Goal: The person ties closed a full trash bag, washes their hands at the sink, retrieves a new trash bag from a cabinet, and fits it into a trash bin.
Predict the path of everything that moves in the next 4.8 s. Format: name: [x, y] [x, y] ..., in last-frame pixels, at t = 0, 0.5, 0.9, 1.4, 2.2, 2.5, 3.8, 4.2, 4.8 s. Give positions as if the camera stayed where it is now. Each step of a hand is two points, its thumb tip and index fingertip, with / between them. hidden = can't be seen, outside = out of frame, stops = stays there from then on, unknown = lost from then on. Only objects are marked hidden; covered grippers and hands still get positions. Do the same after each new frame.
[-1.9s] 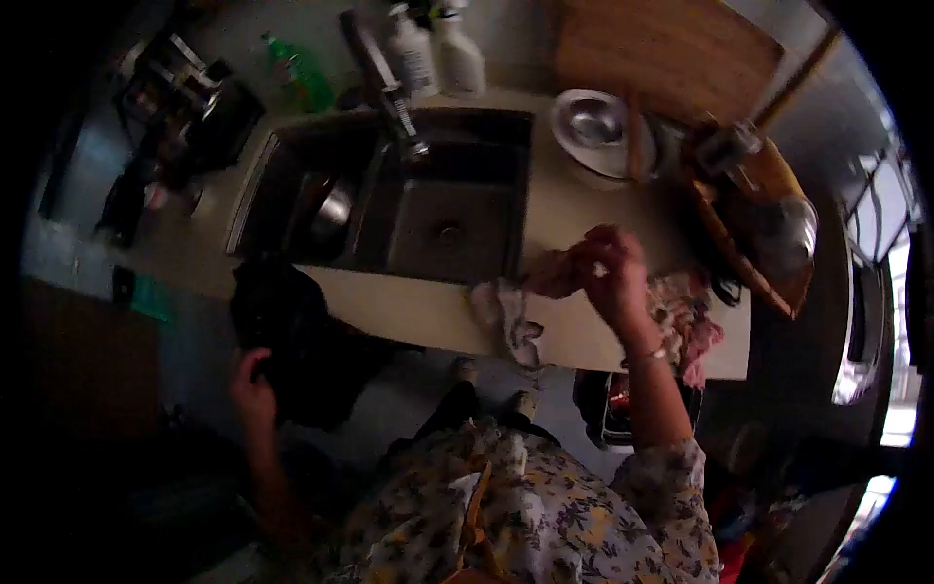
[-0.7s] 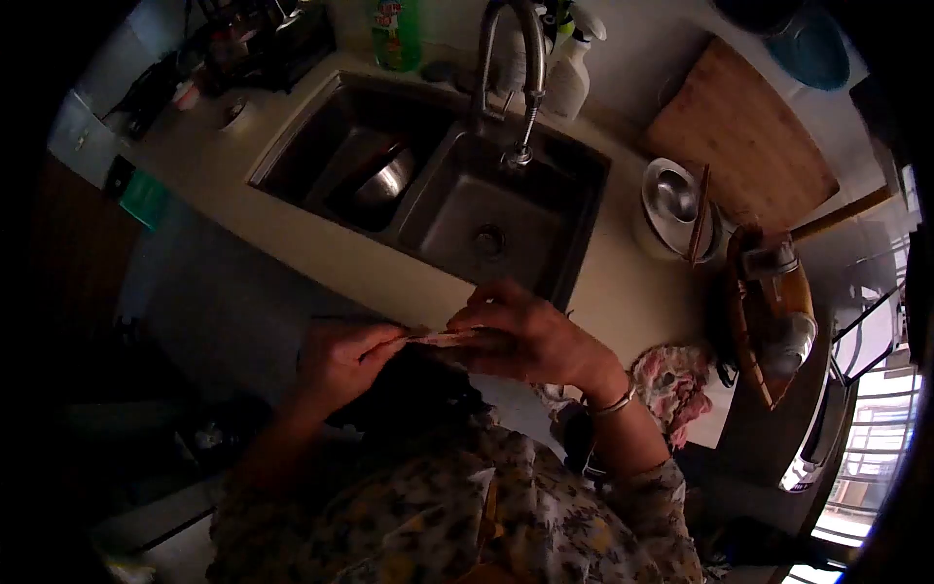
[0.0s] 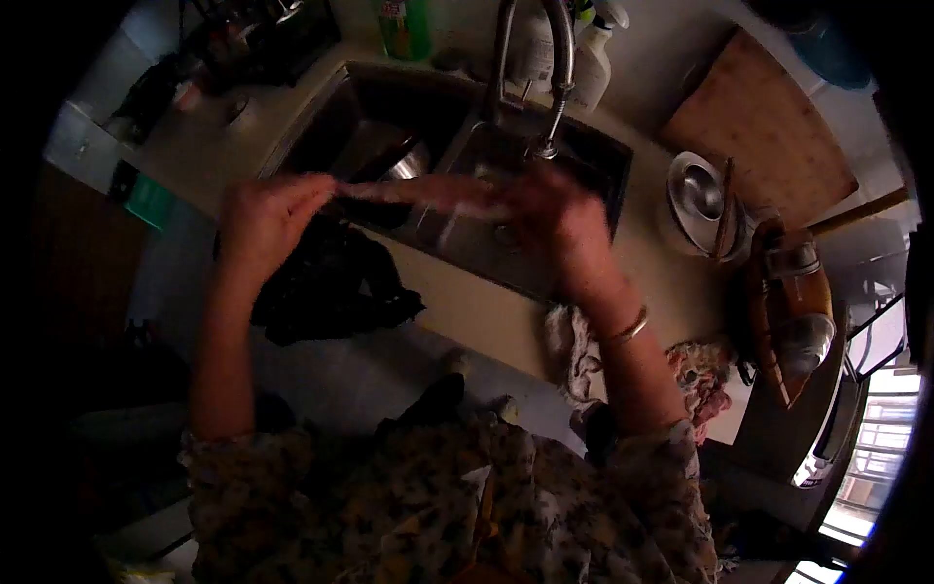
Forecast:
salmon-pink dishcloth: [435, 194] [454, 294] stops
light grey dishcloth: [572, 350] [568, 347] [593, 361] [596, 221] [570, 346] stops
off-white rag with dark edging: hidden hidden hidden hidden [692, 356] [699, 309] [613, 318] stops
empty black trash bag: [333, 285] [351, 392] [468, 412] [495, 391] [513, 429] [511, 421] [542, 443] [536, 439] [545, 450]
left hand: [321, 206]/[325, 186] [381, 387]/[388, 367] [534, 367]/[540, 315] [525, 271]/[517, 259] [585, 419]/[591, 403] [597, 408]/[604, 387] [575, 453]/[585, 436] [594, 435]/[592, 428] [605, 436]/[600, 433]
right hand: [513, 225]/[499, 199] [592, 329]/[598, 324] [609, 339]/[616, 323] [673, 239]/[675, 221] [702, 358]/[703, 353] [749, 361]/[755, 358] [664, 449]/[667, 445] [622, 445]/[626, 440] [610, 442]/[613, 438]

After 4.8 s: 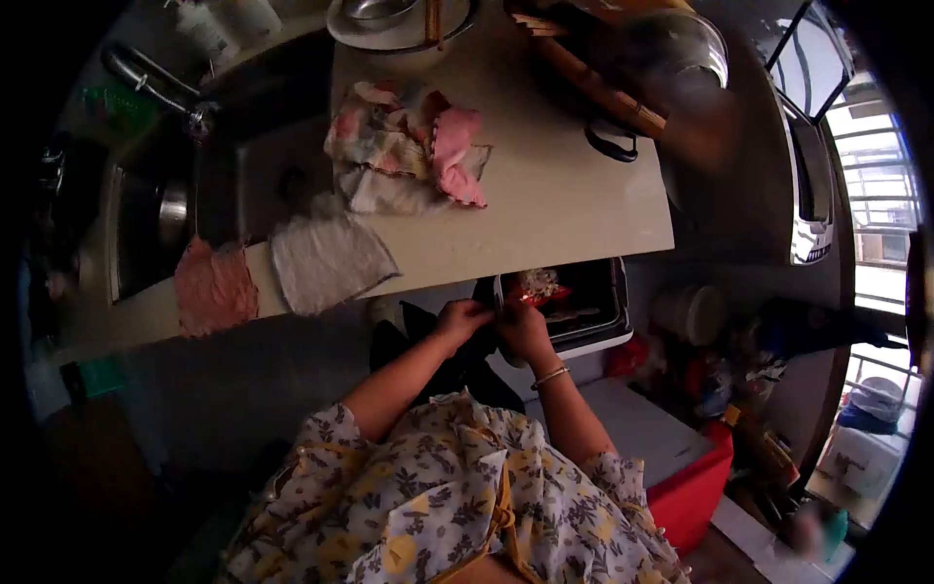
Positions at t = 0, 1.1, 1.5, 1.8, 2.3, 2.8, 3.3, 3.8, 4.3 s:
white hinged bin lid with frame: [563, 311] [517, 276] [396, 193] [385, 194] [394, 193] stops
full black trash bag: [552, 296] [552, 296] [552, 296] [552, 296] [550, 301] [554, 306] [629, 337] [736, 550] hidden
empty black trash bag: [430, 365] [386, 351] [330, 357] [318, 357] [387, 345] [457, 339] [497, 390] outside [126, 407]
left hand: [492, 314]/[490, 313] [409, 349]/[425, 350] [292, 305]/[317, 302] [287, 322]/[302, 316] [440, 331]/[439, 322] [482, 313]/[473, 309] [626, 384]/[612, 363] outside [124, 398]/[117, 285]
right hand: [498, 319]/[503, 311] [485, 427]/[478, 408] [355, 319]/[347, 302] [313, 315]/[297, 294] [633, 289]/[633, 286] [645, 296]/[641, 292] [707, 356]/[714, 345] [810, 493]/[818, 401] unknown

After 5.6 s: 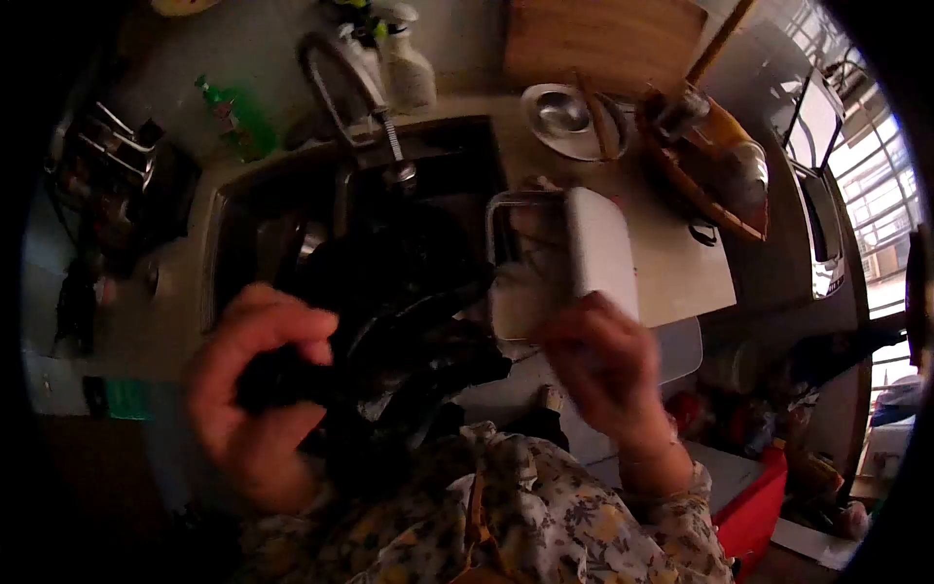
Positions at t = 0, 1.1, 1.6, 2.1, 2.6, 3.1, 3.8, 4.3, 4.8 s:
full black trash bag: [401, 277] [399, 238] stops
empty black trash bag: [401, 387] [770, 361] [725, 378] [702, 365] [675, 368] [661, 361] [675, 357] [650, 360] [668, 351]
left hand: [331, 420]/[308, 316] [713, 391]/[700, 345] [675, 405]/[677, 390] [674, 404]/[670, 409] [653, 397]/[644, 397] [626, 378]/[618, 376] [625, 391]/[618, 383] [578, 377]/[578, 370] [628, 356]/[614, 337]
right hand: [556, 361]/[546, 333] [816, 398]/[806, 390] [791, 389]/[788, 376] [726, 424]/[720, 417] [667, 370]/[668, 353] [627, 348]/[623, 340] [705, 373]/[705, 365] [684, 367]/[684, 357] [707, 327]/[704, 321]

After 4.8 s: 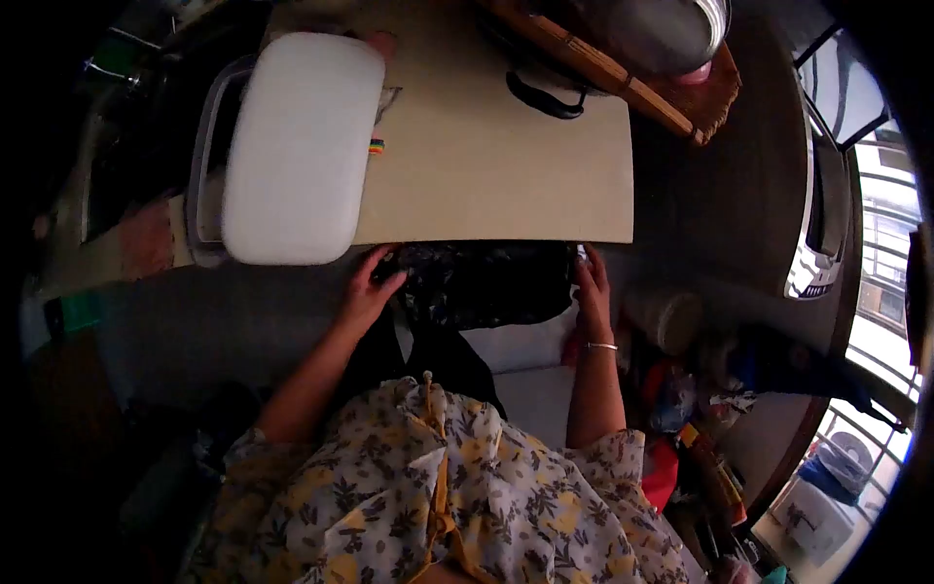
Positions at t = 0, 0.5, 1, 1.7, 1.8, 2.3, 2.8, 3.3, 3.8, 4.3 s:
white hinged bin lid with frame: [289, 150] [289, 150] [289, 150] [271, 157] [286, 159] [447, 361] [469, 335] [485, 303] [485, 291] [486, 293]
left hand: [401, 275]/[393, 243] [394, 236]/[384, 239] [300, 285]/[313, 283] [235, 263]/[268, 273] [236, 284]/[270, 297] [342, 380]/[344, 391] [398, 333]/[396, 356] [420, 304]/[410, 324] [414, 275]/[393, 257] [415, 274]/[392, 258]
right hand: [581, 264]/[585, 253] [566, 224]/[572, 217] [608, 309]/[602, 305] [322, 230]/[357, 190] [349, 255]/[374, 217] [607, 403]/[595, 367] [566, 331]/[563, 321] [560, 282]/[575, 284] [558, 265]/[570, 271] [554, 260]/[568, 264]

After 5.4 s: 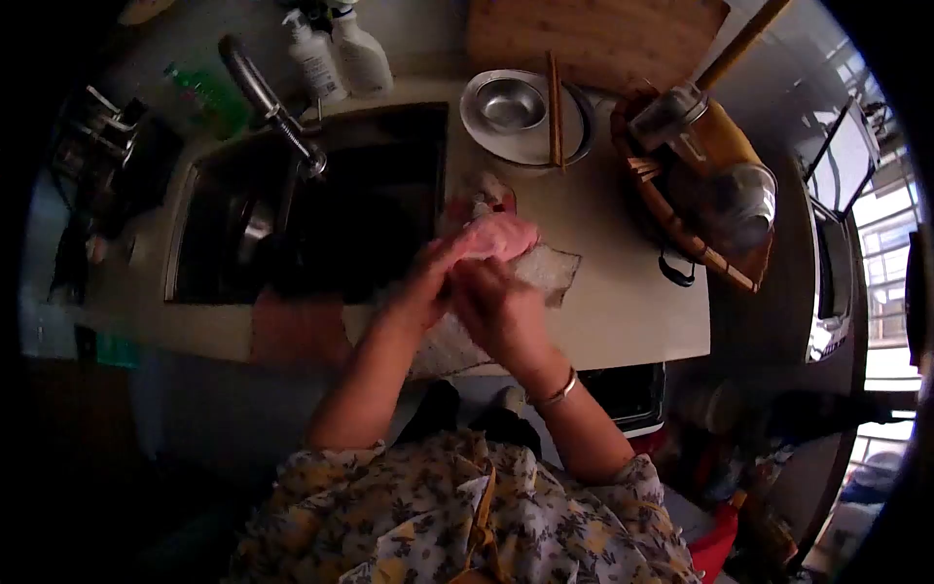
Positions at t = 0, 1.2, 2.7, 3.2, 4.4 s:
light grey dishcloth: [445, 347] [445, 347] [505, 225] [508, 258] [508, 258]
floral cloth with pink backing: [489, 234] [615, 319] [557, 330] [451, 318] [456, 327]
off-white rag with dark edging: [546, 272] [696, 329] [659, 329] stops
left hand: [469, 240]/[484, 237] [554, 348]/[568, 326] [561, 276]/[569, 244] [422, 348]/[411, 317] [410, 346]/[412, 314]
right hand: [467, 286]/[465, 274] [671, 324]/[677, 308] [525, 376]/[523, 334] [433, 386]/[424, 356] [507, 295]/[504, 274]

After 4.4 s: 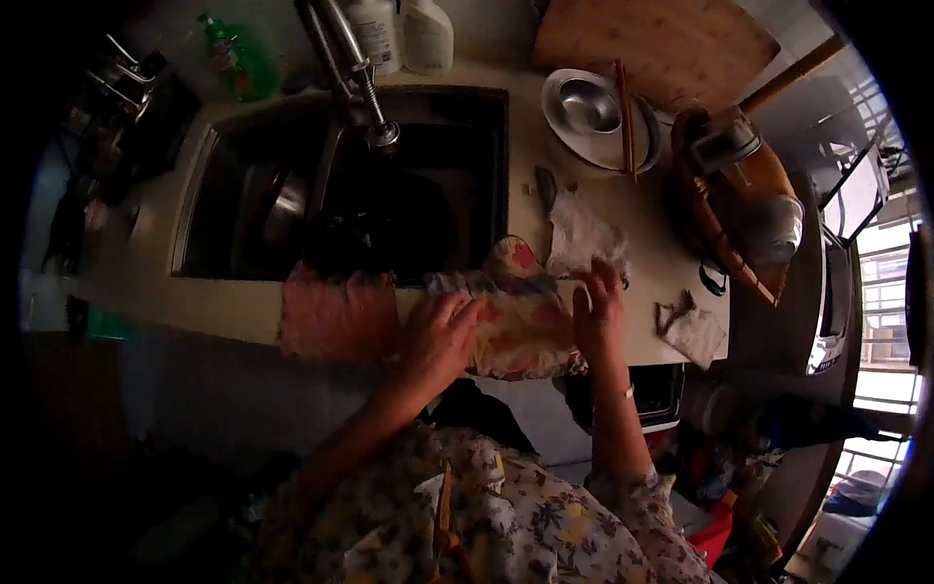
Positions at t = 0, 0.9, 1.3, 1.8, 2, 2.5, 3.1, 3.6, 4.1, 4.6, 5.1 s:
salmon-pink dishcloth: [339, 315] [341, 314] [306, 302] [194, 288] [173, 284] [147, 266] [123, 263] [102, 259] [93, 244] [95, 216] [100, 183]
floral cloth with pink backing: [514, 318] [500, 301] [500, 301] [500, 301] [500, 301] hidden hidden hidden hidden hidden hidden
left hand: [474, 336]/[482, 303] [335, 333]/[316, 308] [292, 312]/[274, 284] [182, 298]/[170, 285] [163, 292]/[154, 279] [136, 283]/[129, 274] [118, 277]/[113, 272] [94, 269]/[93, 263] [87, 252]/[86, 246] [88, 223]/[88, 217] [96, 185]/[99, 178]
right hand: [577, 291]/[576, 270] [379, 324]/[359, 305] [308, 336]/[289, 301] [191, 316]/[175, 293] [166, 300]/[157, 285] [136, 293]/[128, 274] [109, 279]/[104, 270] [94, 276]/[92, 267] [86, 262]/[85, 249] [89, 229]/[87, 217] [91, 190]/[91, 177]

